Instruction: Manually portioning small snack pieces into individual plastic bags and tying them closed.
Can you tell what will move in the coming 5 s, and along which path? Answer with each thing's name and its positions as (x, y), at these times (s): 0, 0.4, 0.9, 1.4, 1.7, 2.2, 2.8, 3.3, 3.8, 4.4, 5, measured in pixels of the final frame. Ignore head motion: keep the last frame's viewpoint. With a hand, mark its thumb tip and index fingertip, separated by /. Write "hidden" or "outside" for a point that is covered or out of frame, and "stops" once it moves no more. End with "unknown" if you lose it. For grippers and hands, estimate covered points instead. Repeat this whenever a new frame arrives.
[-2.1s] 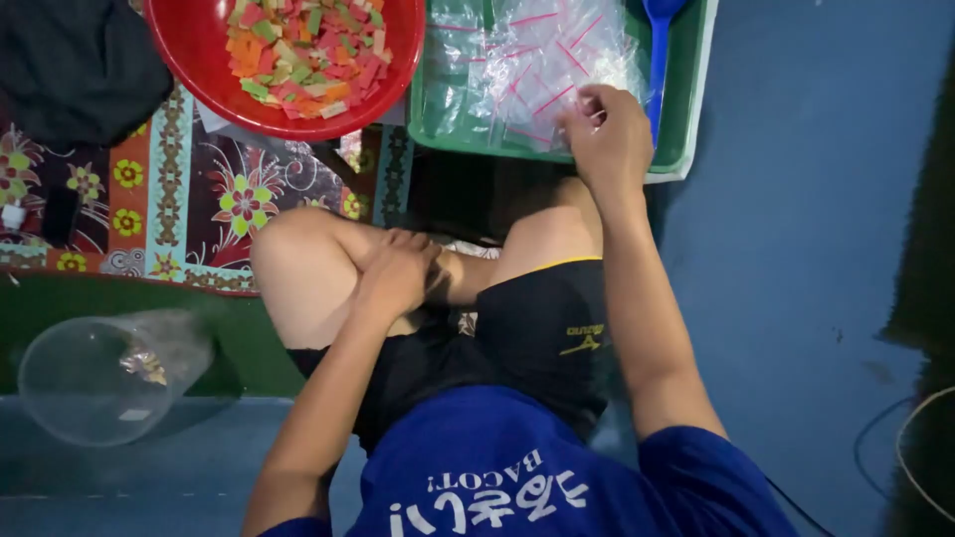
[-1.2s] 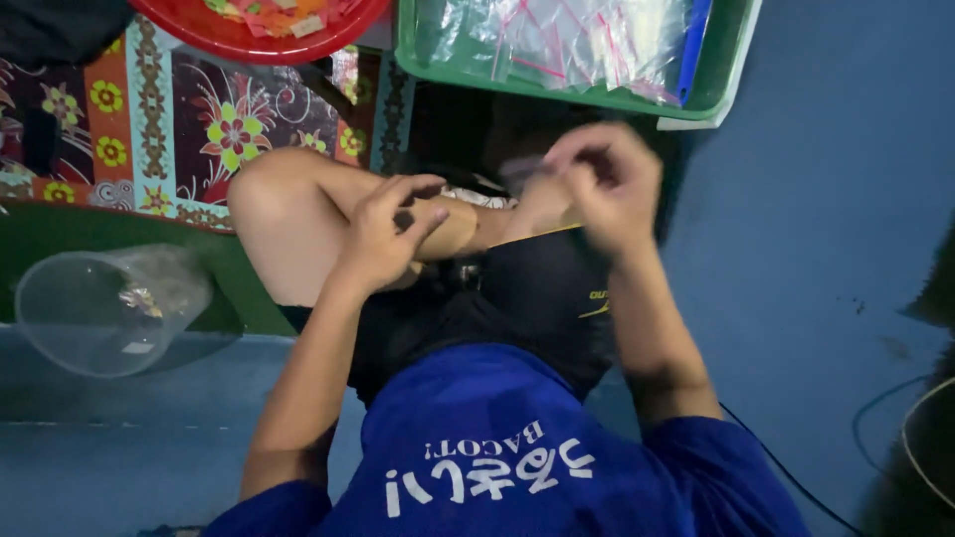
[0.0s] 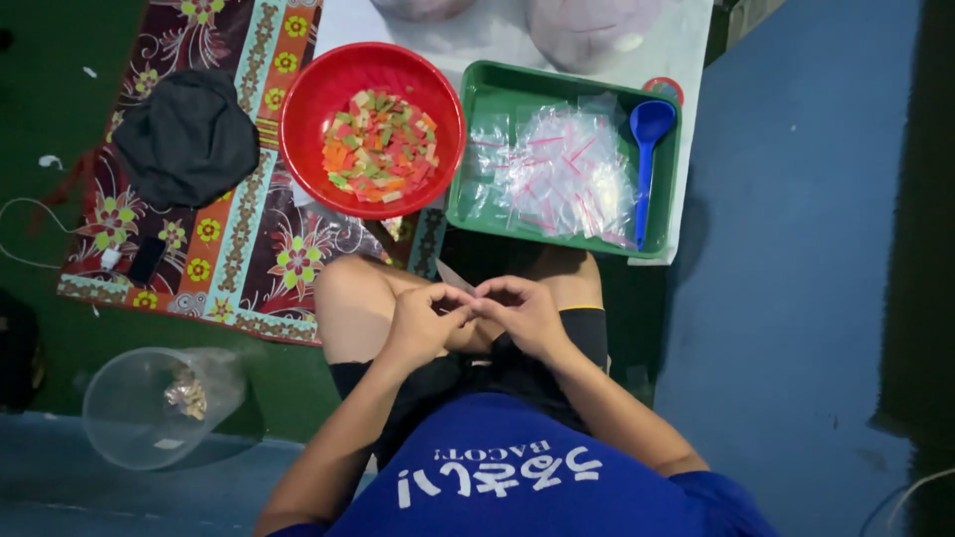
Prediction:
small clear zip bag: (457, 283) (477, 286) (461, 283) (403, 267) (364, 264) (362, 254) (354, 216) (363, 186) (381, 185) (382, 180) (454, 309)
left hand: (471, 314)/(475, 306) (468, 299)/(465, 298) (453, 308)/(447, 309) (395, 282)/(398, 274) (359, 280)/(356, 271) (355, 272)/(351, 261) (353, 233)/(350, 224) (360, 198)/(365, 190) (371, 193)/(358, 176) (370, 193)/(367, 177) (449, 315)/(448, 296)
right hand: (468, 304)/(475, 295) (474, 296)/(476, 289) (475, 292)/(478, 287) (432, 212)/(428, 203) (410, 191)/(401, 177) (414, 185)/(404, 178) (410, 174)/(404, 164) (419, 161)/(412, 147) (396, 168)/(384, 155) (405, 173)/(389, 143) (465, 314)/(467, 306)

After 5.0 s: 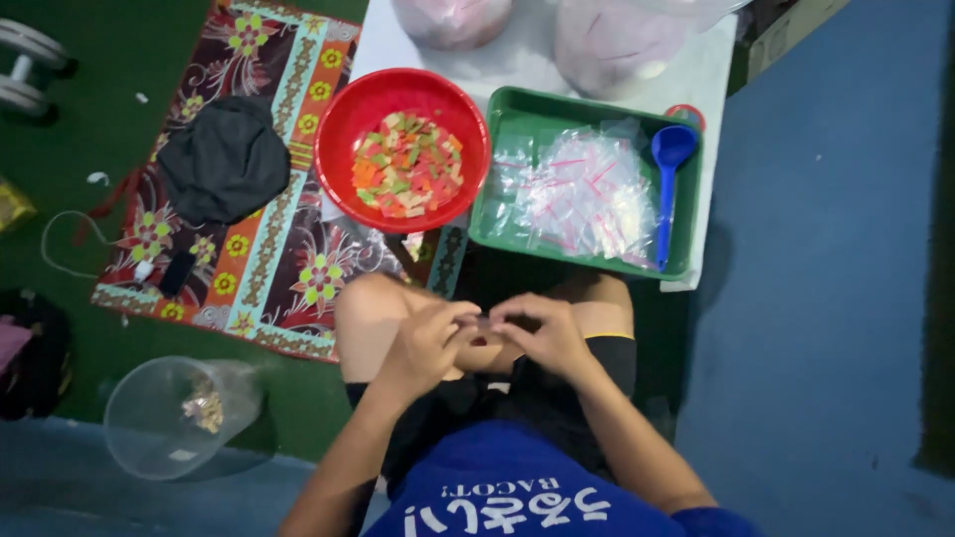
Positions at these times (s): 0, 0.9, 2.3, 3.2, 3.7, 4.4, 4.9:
small clear zip bag: (482, 324) (505, 324) hidden hidden hidden hidden hidden
left hand: (477, 330)/(478, 311) (495, 326)/(500, 322) (436, 327)/(425, 322) (436, 326)/(424, 321) (438, 327)/(425, 324) (437, 322)/(425, 317) (434, 334)/(420, 324)
right hand: (492, 329)/(495, 322) (517, 326)/(515, 322) unknown

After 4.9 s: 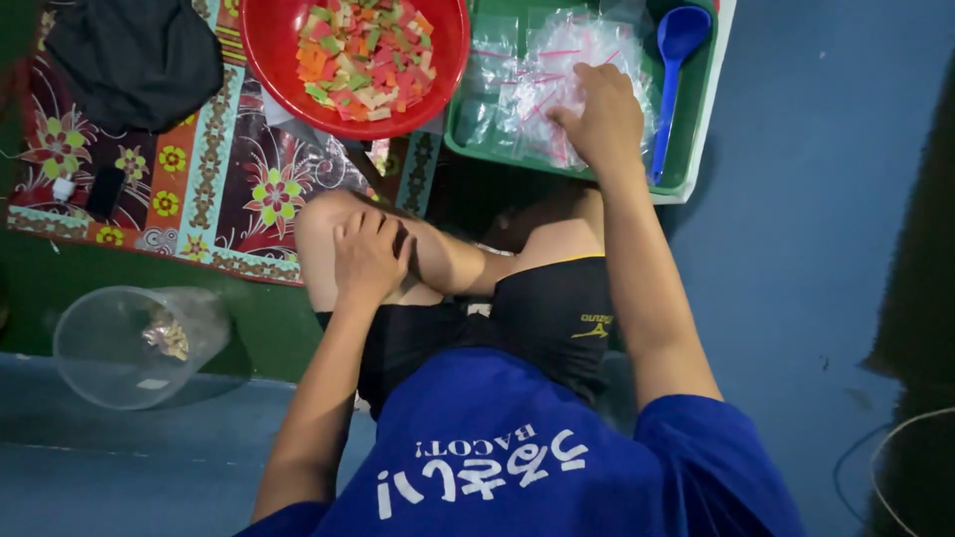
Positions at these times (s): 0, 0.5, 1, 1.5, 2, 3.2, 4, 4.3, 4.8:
small clear zip bag: hidden (564, 98) (514, 191) (490, 213) (468, 197) (466, 219) (388, 220) (355, 231) (320, 174)
left hand: (409, 235)/(393, 224) (412, 233)/(397, 223) (461, 243)/(452, 202) (470, 227)/(464, 216) (475, 232)/(468, 223) (461, 245)/(459, 242) (380, 239)/(379, 223) (348, 250)/(343, 234) (310, 198)/(301, 182)
right hand: (557, 112)/(576, 69) (581, 89)/(585, 83) (544, 173)/(548, 168) (510, 209)/(528, 194) (466, 234)/(476, 220) (477, 233)/(479, 230) (387, 81)/(377, 60) (386, 93)/(377, 73) (378, 65)/(370, 52)

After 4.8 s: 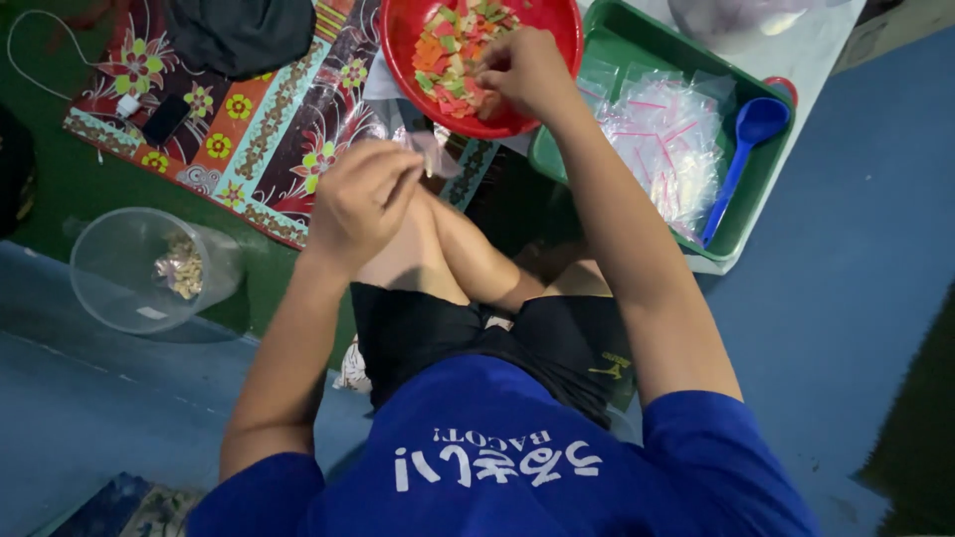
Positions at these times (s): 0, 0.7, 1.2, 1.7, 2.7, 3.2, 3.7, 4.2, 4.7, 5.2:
small clear zip bag: (431, 155) (463, 83) (463, 81) (466, 80) (507, 231) (512, 235) outside hidden hidden hidden
pinch of colorful snack pieces: (476, 70) (496, 42) (466, 53) hidden hidden hidden hidden hidden hidden hidden
left hand: (413, 174)/(415, 157) (445, 89)/(451, 71) (456, 83)/(442, 64) (461, 91)/(450, 68) (507, 239)/(507, 229) (504, 241)/(509, 233) (437, 228)/(429, 193) stops
right hand: (484, 80)/(480, 66) (501, 53)/(498, 43) (476, 63)/(470, 40) (485, 93)/(482, 50) (517, 238)/(518, 234) (520, 238)/(521, 236) outside (638, 33)/outside (597, 144)/(603, 136) (635, 133)/(650, 125)

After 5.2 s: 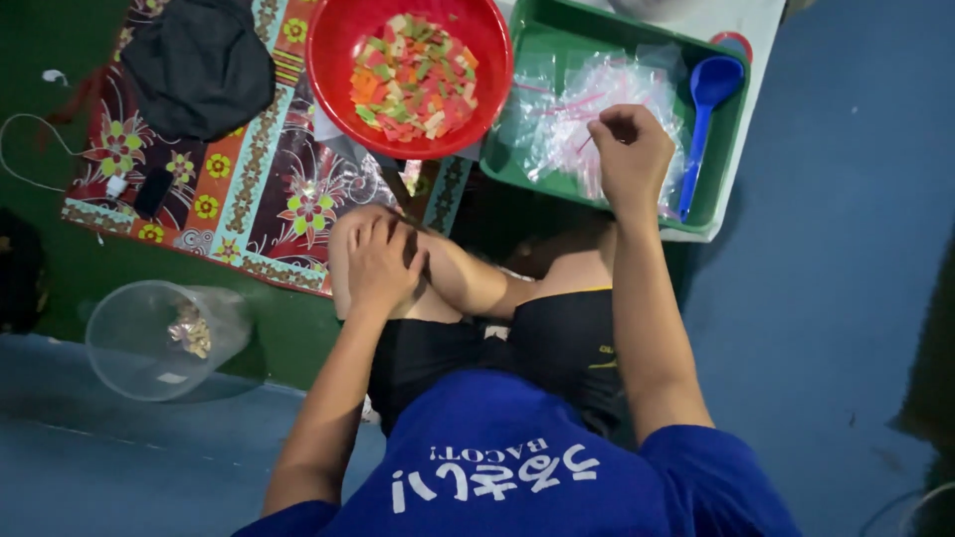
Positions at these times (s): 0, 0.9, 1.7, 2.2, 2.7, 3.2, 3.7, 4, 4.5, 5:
small clear zip bag: (579, 125) (498, 258) (485, 244) (483, 278) (452, 235) (366, 215) (352, 153) (378, 125) (393, 124) (382, 124)
pinch of colorful snack pieces: hidden hidden hidden hidden hidden hidden (417, 108) (407, 91) (388, 106) hidden
left hand: (423, 255)/(407, 229) (489, 269)/(487, 258) (487, 274)/(483, 259) (475, 301)/(476, 279) (433, 262)/(437, 255) (356, 245)/(350, 231) (340, 180)/(331, 162) (374, 139)/(351, 109) (394, 131)/(368, 100) (375, 134)/(354, 102)
right hand: (591, 130)/(603, 120) (514, 264)/(514, 248) (489, 267)/(492, 258) (494, 281)/(492, 277) (476, 189)/(474, 175) (447, 124)/(442, 111) (433, 107)/(427, 101) (419, 99)/(414, 93) (407, 105)/(395, 93) (449, 118)/(444, 107)

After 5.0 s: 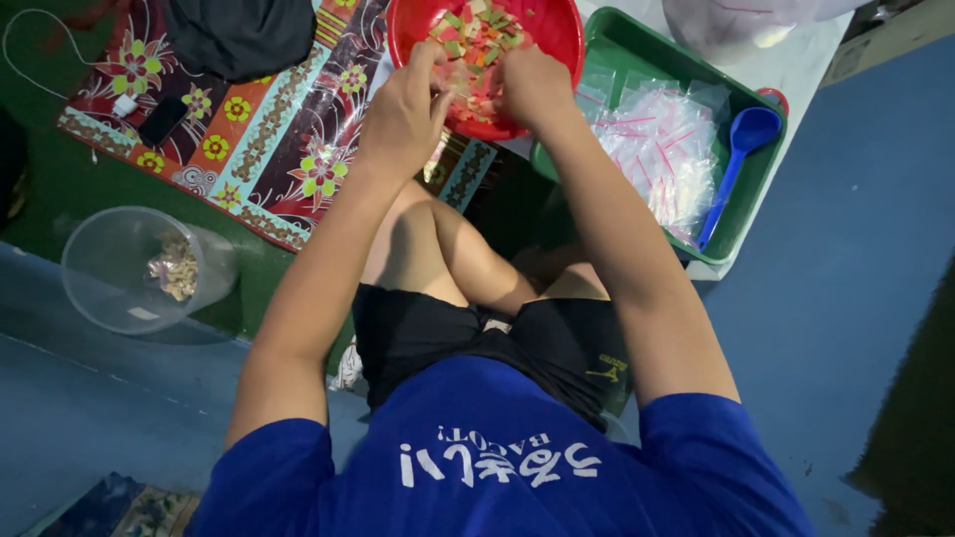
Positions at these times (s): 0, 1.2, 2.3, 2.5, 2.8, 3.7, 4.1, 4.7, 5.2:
small clear zip bag: (457, 87) (495, 136) (514, 226) (519, 211) (880, 130) hidden hidden hidden hidden
small clear zip bag: hidden hidden hidden hidden hidden hidden (634, 152) (503, 228) (507, 232)
left hand: (445, 96)/(439, 58) (472, 155)/(487, 137) (503, 226)/(506, 226) (508, 228)/(506, 204) (452, 224)/(444, 191) (455, 223)/(445, 204) (451, 224)/(444, 203) (498, 260)/(502, 229) (488, 229)/(492, 220)
right hand: (506, 102)/(503, 90) (500, 152)/(503, 141) (524, 228)/(524, 231) (538, 212)/(540, 209) (887, 191)/(890, 188) (610, 160)/(620, 145) (634, 150)/(648, 136) (523, 245)/(527, 238) (526, 249)/(526, 237)

